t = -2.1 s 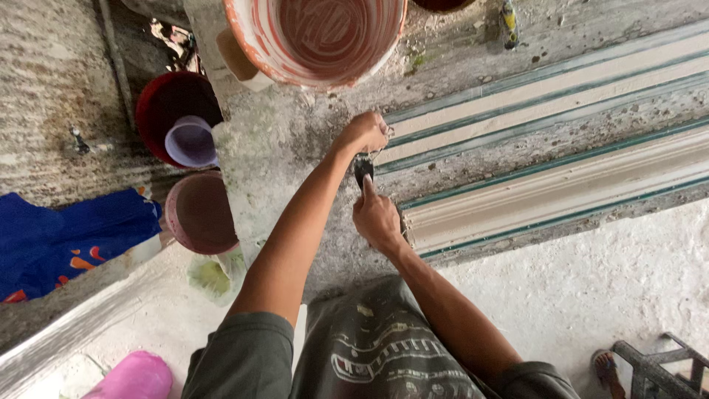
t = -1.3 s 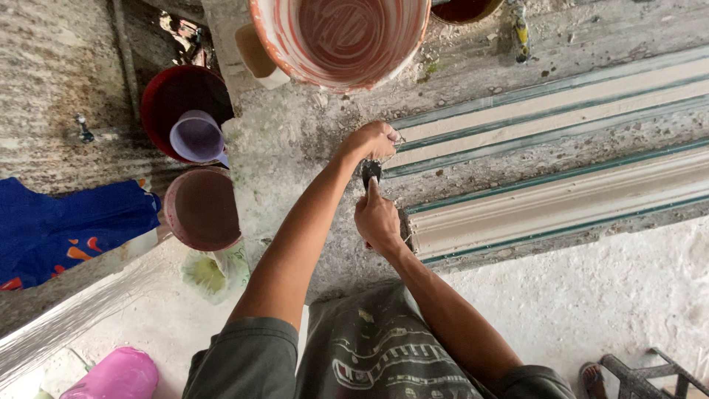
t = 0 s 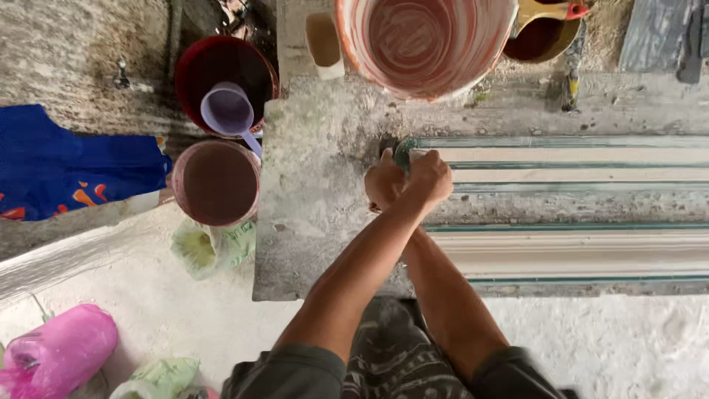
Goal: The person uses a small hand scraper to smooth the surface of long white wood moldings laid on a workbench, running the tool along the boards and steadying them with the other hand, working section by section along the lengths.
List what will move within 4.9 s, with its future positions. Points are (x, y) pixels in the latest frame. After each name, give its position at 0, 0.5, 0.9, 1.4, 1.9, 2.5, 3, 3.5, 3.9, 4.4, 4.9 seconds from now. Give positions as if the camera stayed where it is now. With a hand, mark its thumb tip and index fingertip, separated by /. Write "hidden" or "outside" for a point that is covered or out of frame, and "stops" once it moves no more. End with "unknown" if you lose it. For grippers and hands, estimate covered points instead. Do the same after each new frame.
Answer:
small hand scraper with dark blade and red handle: (387, 152) (373, 178) (373, 161) (390, 216) (389, 206) (452, 206) (468, 213) (513, 222) (590, 306) (661, 336) outside
left hand: (448, 178)/(440, 173) (443, 176)/(436, 167) (434, 174)/(432, 171) (356, 162)/(350, 159) (372, 191)/(363, 194) (347, 207)/(336, 209) (322, 225)/(313, 207) (392, 225)/(378, 234) (589, 251)/(571, 242) (691, 237)/(670, 230) outside
right hand: (366, 175)/(377, 149) (347, 192)/(356, 164) (361, 177)/(370, 151) (392, 232)/(392, 210) (397, 224)/(395, 216) (443, 200)/(449, 199) (456, 203)/(450, 203) (517, 222)/(514, 209) (580, 315)/(581, 310) (653, 342)/(654, 341) outside

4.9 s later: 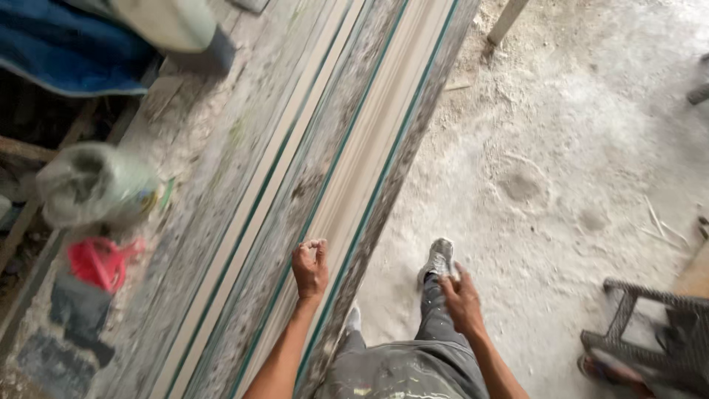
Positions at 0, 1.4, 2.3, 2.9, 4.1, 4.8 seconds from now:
small hand scraper with dark blade and red handle: (452, 274) outside outside outside outside outside
left hand: (322, 242)/(318, 245) outside outside outside outside outside
right hand: (444, 279)/(453, 266) outside outside outside outside outside

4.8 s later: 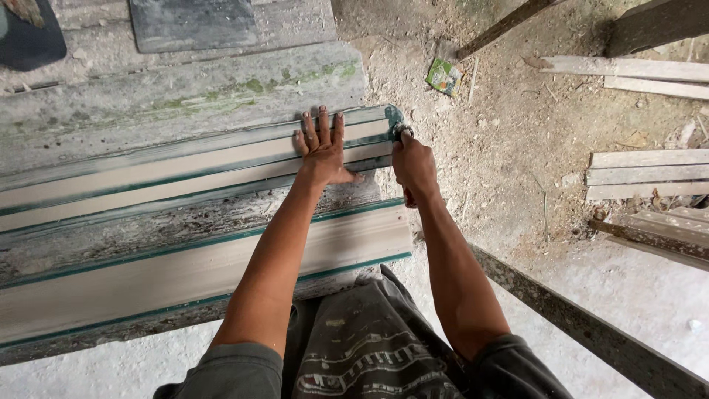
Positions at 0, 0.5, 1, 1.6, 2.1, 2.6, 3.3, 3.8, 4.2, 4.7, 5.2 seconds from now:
small hand scraper with dark blade and red handle: (401, 139) (408, 156) (402, 156) (413, 190) (418, 157) (417, 169) (396, 156) (390, 159) (371, 159) (359, 164) (329, 164)
left hand: (360, 184)/(336, 117) (360, 182)/(337, 116) (361, 181)/(338, 115) (363, 179)/(341, 117) (358, 179)/(336, 115) (355, 178)/(332, 115) (328, 197)/(288, 157) (327, 201)/(289, 155) (326, 201)/(291, 155) (294, 202)/(255, 165) (288, 198)/(246, 167)
right hand: (398, 153)/(398, 148) (403, 155)/(404, 147) (399, 154)/(400, 155) (408, 183)/(408, 186) (414, 152)/(405, 157) (412, 166)/(406, 173) (409, 160)/(393, 149) (404, 161)/(388, 152) (386, 163)/(374, 155) (370, 169)/(358, 159) (339, 171)/(333, 163)

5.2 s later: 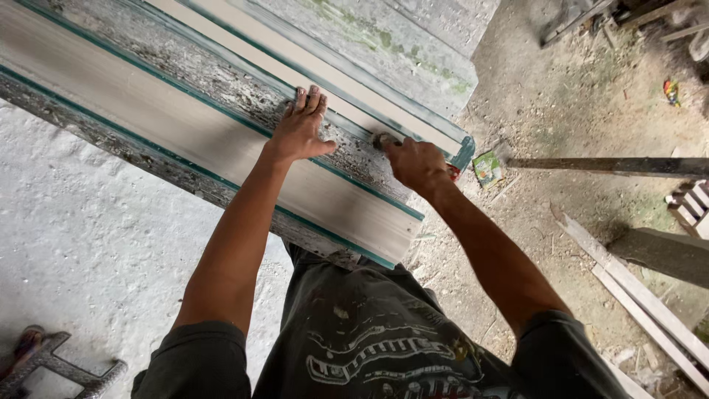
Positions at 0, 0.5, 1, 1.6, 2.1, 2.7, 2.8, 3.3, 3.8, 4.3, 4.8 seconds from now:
small hand scraper with dark blade and red handle: (389, 144) (408, 162) (335, 108) (378, 134) (299, 92) (328, 111) (307, 98) (244, 39) (464, 168) (424, 135) (487, 149)
left hand: (334, 144)/(322, 93) (274, 136)/(222, 116) (281, 148)/(233, 112) (281, 150)/(237, 112) (285, 149)/(240, 112) (288, 152)/(243, 113) (287, 152)/(243, 114) (288, 153)/(244, 118) (278, 157)/(234, 117) (276, 158)/(234, 116) (329, 107)/(282, 70)
right hand: (394, 155)/(390, 147) (411, 173)/(403, 158) (346, 122)/(340, 109) (380, 147)/(371, 133) (305, 107)/(300, 91) (328, 123)/(324, 107) (313, 114)/(308, 99) (257, 55)/(252, 39) (466, 178)/(464, 162) (427, 148)/(415, 132) (491, 159)/(485, 148)

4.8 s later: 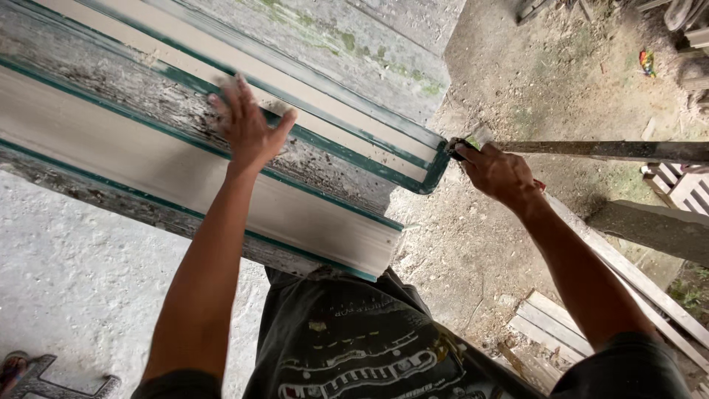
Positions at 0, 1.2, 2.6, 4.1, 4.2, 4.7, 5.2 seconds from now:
small hand scraper with dark blade and red handle: (464, 151) (393, 120) (498, 181) (323, 77) (306, 69) (371, 105) (263, 44)
left hand: (294, 119)/(239, 81) (307, 118)/(249, 84) (307, 117)/(245, 75) (315, 115)/(253, 76) stops
right hand: (468, 161)/(462, 149) (399, 131)/(392, 119) (482, 163)/(485, 158) (323, 87)/(322, 69) (306, 76)/(306, 61) (371, 114)/(374, 106) (270, 53)/(270, 40)

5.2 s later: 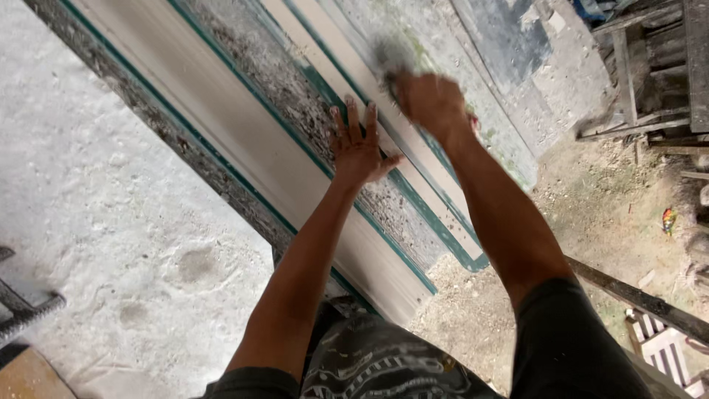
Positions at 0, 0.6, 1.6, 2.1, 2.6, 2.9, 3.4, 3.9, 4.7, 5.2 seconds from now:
small hand scraper with dark blade and red handle: (395, 81) (432, 135) (404, 101) (396, 46) (390, 81) (345, 22) (402, 87) outside (380, 70) (430, 133)
left hand: (403, 158)/(369, 103) (406, 158)/(370, 103) (400, 170)/(374, 112) (328, 53)/outside (324, 42)/outside stops
right hand: (400, 92)/(402, 80) (433, 144)/(434, 129) (407, 117)/(411, 100) (394, 54)/(399, 38) (388, 95)/(392, 79) (347, 32)/(351, 21) (399, 96)/(403, 82) outside (377, 82)/(382, 73) (424, 133)/(426, 123)

